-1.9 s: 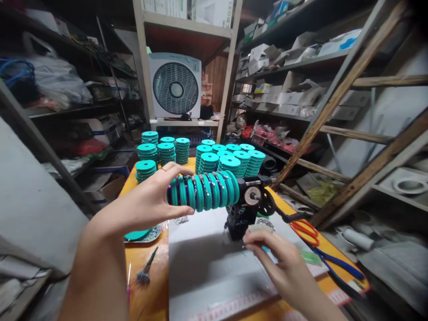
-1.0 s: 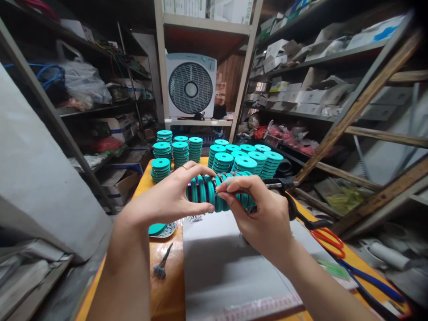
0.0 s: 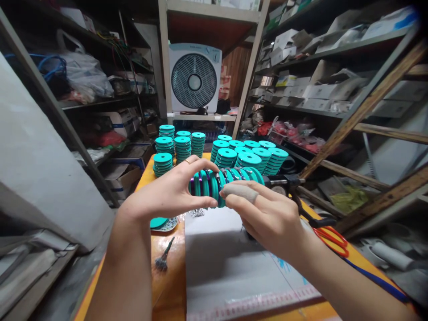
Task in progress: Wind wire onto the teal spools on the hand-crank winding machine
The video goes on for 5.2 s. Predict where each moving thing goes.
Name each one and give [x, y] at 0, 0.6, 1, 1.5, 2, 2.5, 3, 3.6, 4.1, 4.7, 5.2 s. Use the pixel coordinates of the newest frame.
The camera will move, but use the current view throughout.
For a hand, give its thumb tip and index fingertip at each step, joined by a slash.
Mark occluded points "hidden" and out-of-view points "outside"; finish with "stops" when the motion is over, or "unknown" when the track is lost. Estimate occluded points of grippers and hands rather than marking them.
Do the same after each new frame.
stack of wound teal spools: [222, 186] [224, 185] [229, 186] [226, 183] [239, 185] [229, 187] [231, 182] stops
left hand: [219, 203]/[219, 173] [218, 203]/[218, 173] [222, 173]/[216, 155] [244, 209]/[253, 169] [265, 200]/[270, 170] [259, 204]/[261, 168] [264, 195]/[259, 163] [265, 194]/[259, 165] stops
right hand: [236, 203]/[225, 209] [238, 212]/[221, 199] [270, 176]/[251, 168] [296, 164]/[275, 159] [295, 254]/[290, 258] [283, 247]/[277, 252] [306, 199]/[302, 199] [274, 180]/[270, 181] [276, 179]/[272, 180] [275, 182]/[269, 183] [277, 186]/[271, 185]

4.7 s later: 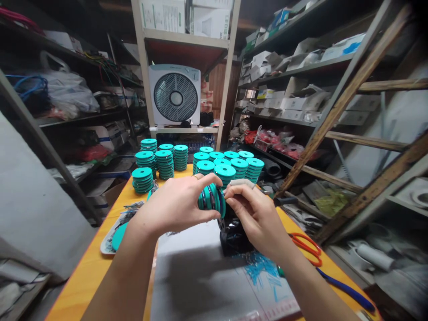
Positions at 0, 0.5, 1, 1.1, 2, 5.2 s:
stack of wound teal spools: [192, 201] [191, 200] [191, 200] [191, 200] [190, 198] [182, 210]
left hand: [218, 212]/[220, 185] [220, 212]/[219, 184] [219, 214]/[217, 184] [219, 213]/[218, 184] [218, 209]/[220, 181] [145, 282]/[146, 264]
right hand: [230, 199]/[226, 200] [232, 202]/[227, 202] [226, 197]/[231, 200] [224, 196]/[232, 200] [218, 204]/[232, 205] [242, 237]/[239, 209]

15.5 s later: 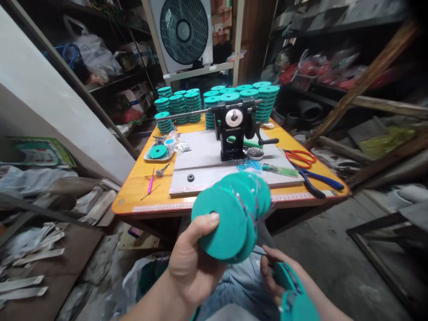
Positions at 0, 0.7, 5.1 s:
bunch of teal spools: [231, 214] [197, 263] [281, 144]
small handful of teal spools: [293, 294] [240, 272] [240, 272]
left hand: [221, 217]/[227, 191] [190, 262]/[191, 242] [209, 266]/[221, 265]
right hand: [256, 246]/[262, 271] [214, 242]/[212, 230] [329, 135]/[285, 122]

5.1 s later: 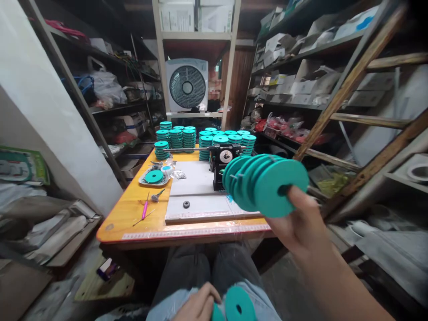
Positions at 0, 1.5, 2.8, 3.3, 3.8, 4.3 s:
bunch of teal spools: [264, 185] [191, 242] [191, 234] [159, 185] [146, 153] [157, 151]
left hand: [203, 302]/[215, 299] [164, 248]/[159, 239] [169, 236]/[174, 220] [137, 180]/[154, 185] unknown
right hand: [286, 183]/[266, 171] [180, 280]/[223, 215] [210, 256]/[212, 214] [176, 198]/[176, 168] [155, 158]/[158, 146] [167, 156]/[174, 141]

